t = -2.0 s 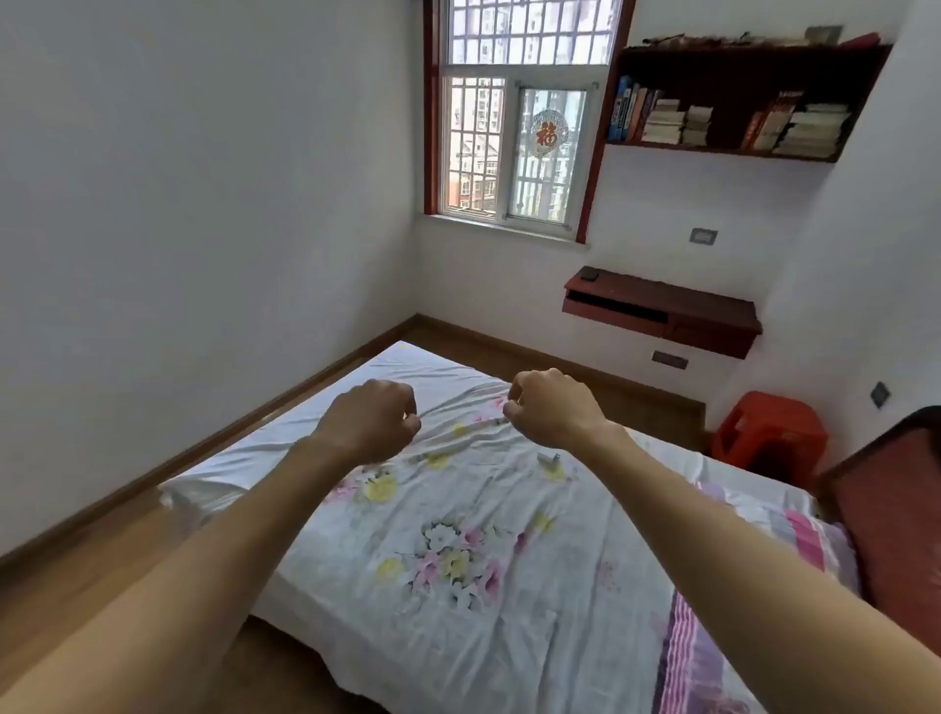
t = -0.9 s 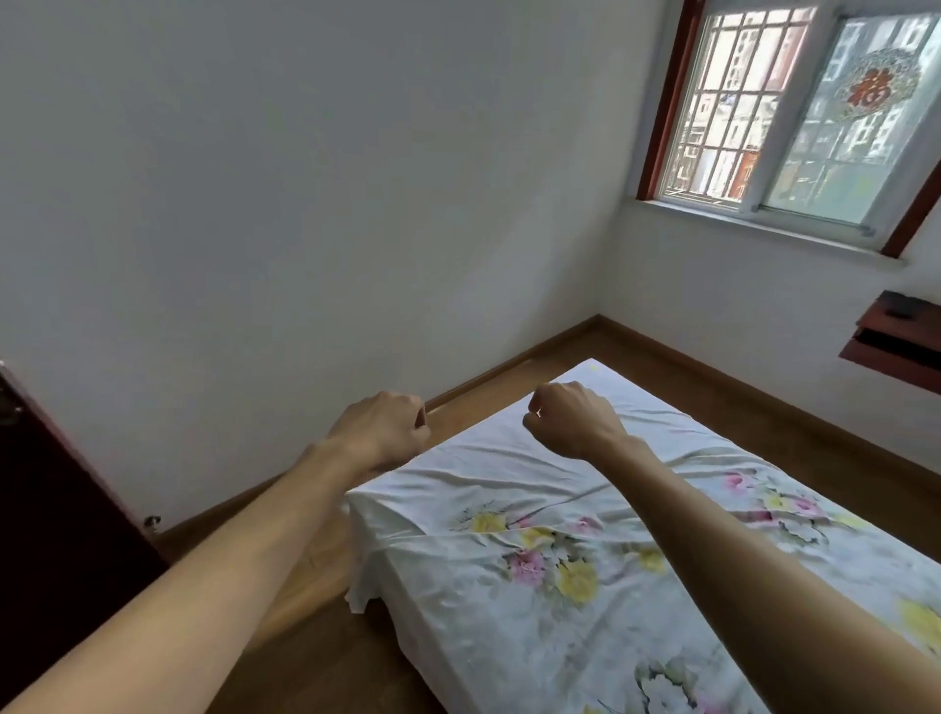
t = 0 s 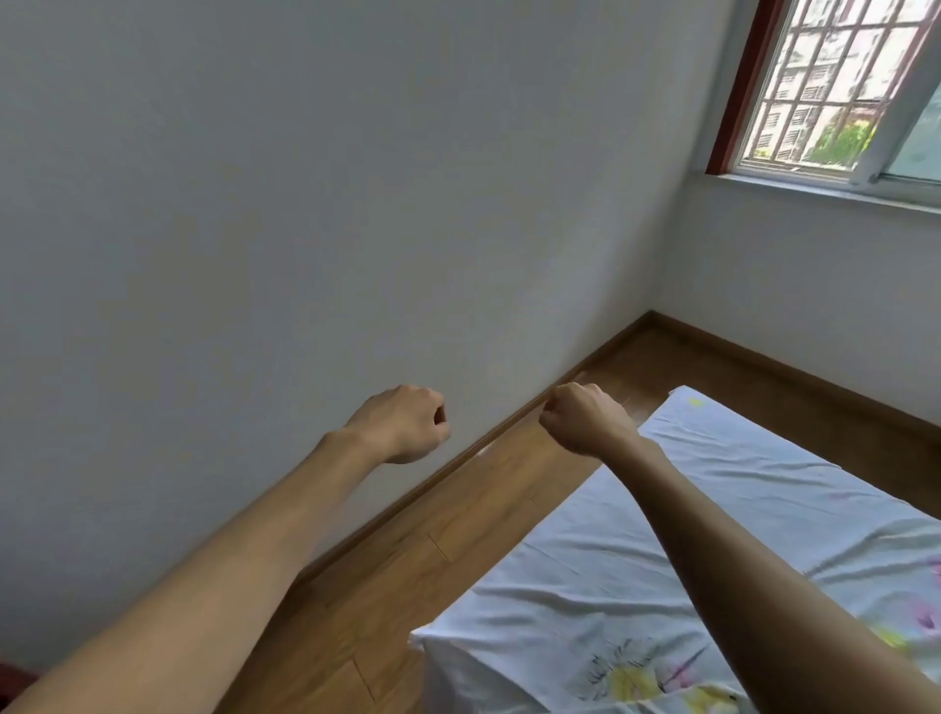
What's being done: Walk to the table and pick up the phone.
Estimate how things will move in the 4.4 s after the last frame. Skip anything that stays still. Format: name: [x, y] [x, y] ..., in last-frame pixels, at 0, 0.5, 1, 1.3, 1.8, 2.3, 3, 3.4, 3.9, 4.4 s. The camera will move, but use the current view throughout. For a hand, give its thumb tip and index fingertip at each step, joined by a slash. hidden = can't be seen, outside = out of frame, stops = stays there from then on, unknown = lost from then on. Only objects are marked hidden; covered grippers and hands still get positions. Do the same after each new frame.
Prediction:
left hand: [443, 419]/[438, 426] [385, 321]/[383, 329] [480, 261]/[479, 268] [523, 227]/[521, 233] [603, 205]/[597, 212] [688, 192]/[681, 197] [818, 188]/[810, 194] [919, 192]/[906, 200] outside outside
right hand: [557, 413]/[564, 430] [458, 334]/[464, 349] [519, 271]/[523, 279] [575, 242]/[575, 252] [634, 218]/[635, 227] [715, 204]/[717, 212] [848, 204]/[851, 213] [935, 205]/[937, 214] outside outside

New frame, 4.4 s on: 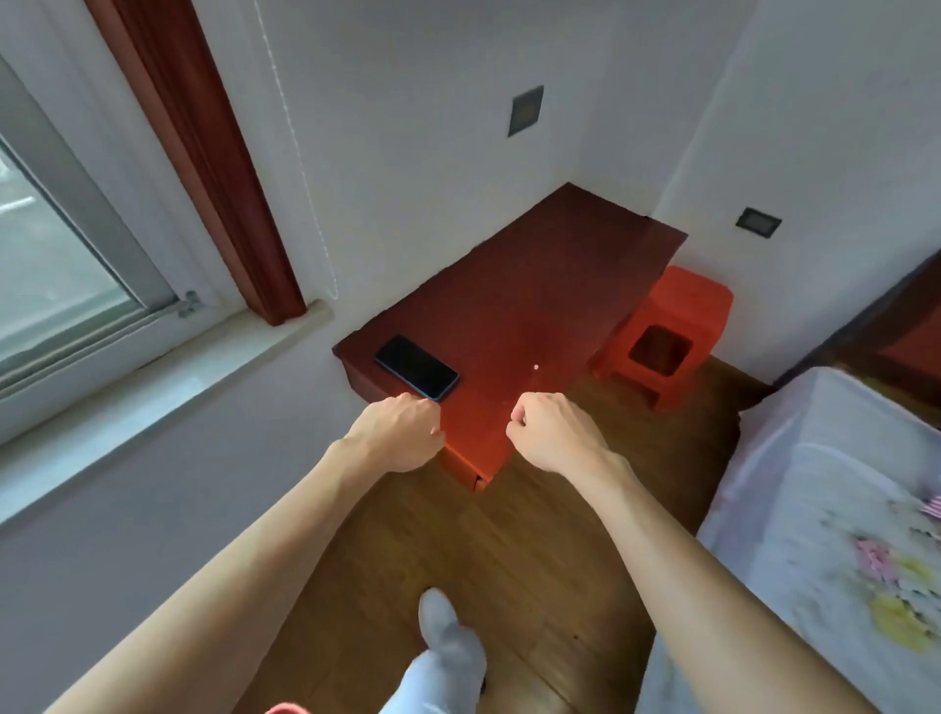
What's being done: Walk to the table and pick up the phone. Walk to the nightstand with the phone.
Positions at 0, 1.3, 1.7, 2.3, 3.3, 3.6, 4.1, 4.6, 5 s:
black smartphone in blue case: [416, 367] [399, 363] [349, 407] outside hidden hidden hidden hidden hidden
left hand: [439, 421]/[431, 429] [375, 386]/[372, 398] [323, 445]/[318, 454] outside unknown
right hand: [516, 417]/[518, 420] [404, 397]/[426, 344] [362, 434]/[371, 427] outside unknown

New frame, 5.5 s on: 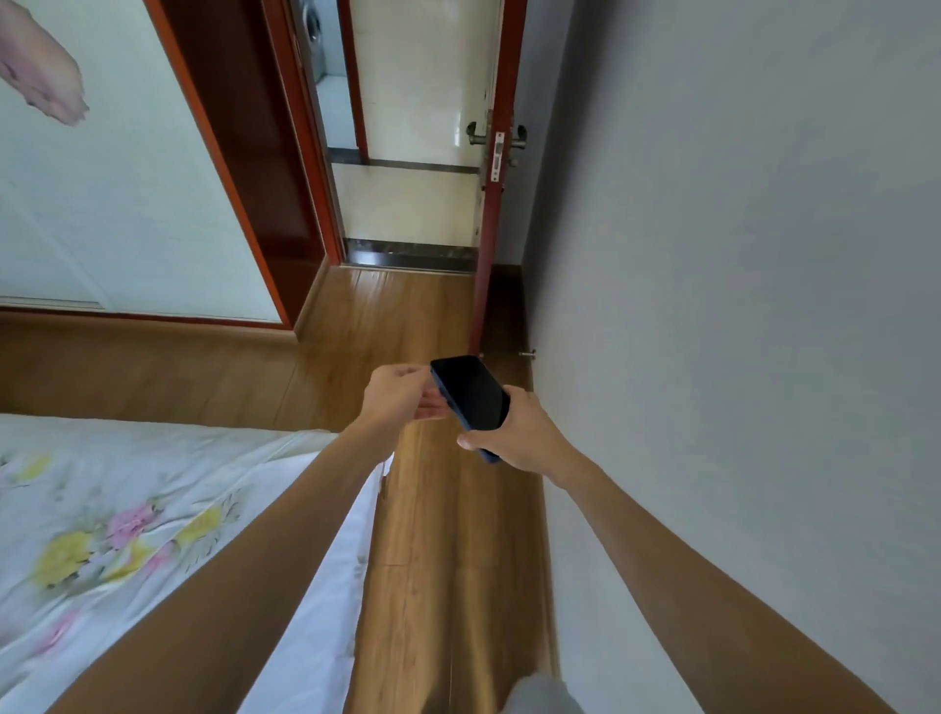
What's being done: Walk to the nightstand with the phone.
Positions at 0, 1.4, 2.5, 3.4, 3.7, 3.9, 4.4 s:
black smartphone in blue case: [473, 397] [257, 160] [40, 151] outside outside outside outside
left hand: [424, 382]/[434, 375] [226, 162]/[237, 160] [5, 155]/[16, 159] outside outside outside outside
right hand: [458, 443]/[483, 418] [268, 172]/[271, 173] [65, 158]/[54, 162] outside outside outside outside

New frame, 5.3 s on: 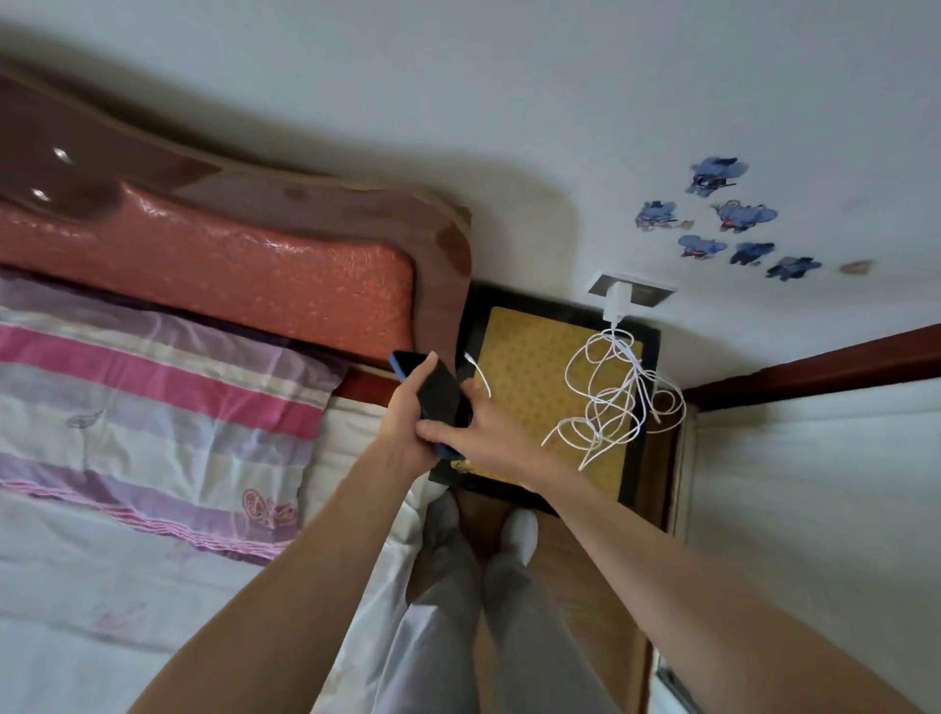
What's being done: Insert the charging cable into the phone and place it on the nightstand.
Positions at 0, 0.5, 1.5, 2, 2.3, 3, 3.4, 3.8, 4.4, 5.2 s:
black smartphone in blue case: [438, 396] [410, 431] [447, 384] [574, 358] [650, 354] [639, 313] [650, 324] [622, 350] [539, 388] [510, 425]
white charging cable: [615, 402] [610, 399] [613, 384] [667, 382] [708, 381] [686, 368] [705, 394] [725, 412] [682, 432] [625, 422]
left hand: [442, 360]/[469, 384] [414, 395]/[421, 405] [435, 350]/[450, 357] [559, 326]/[598, 347] [643, 311]/[687, 331] [644, 248]/[665, 248] [662, 251]/[711, 259] [645, 288]/[693, 283] [587, 353]/[565, 369] [526, 425]/[491, 424]
right hand: [416, 421]/[437, 400] [476, 392]/[488, 382] [552, 358]/[516, 366] [648, 388]/[613, 382] [729, 392]/[710, 357] [756, 384]/[748, 388] [708, 419]/[709, 470] [649, 462]/[647, 486] [549, 473]/[558, 426] [536, 455]/[531, 471]

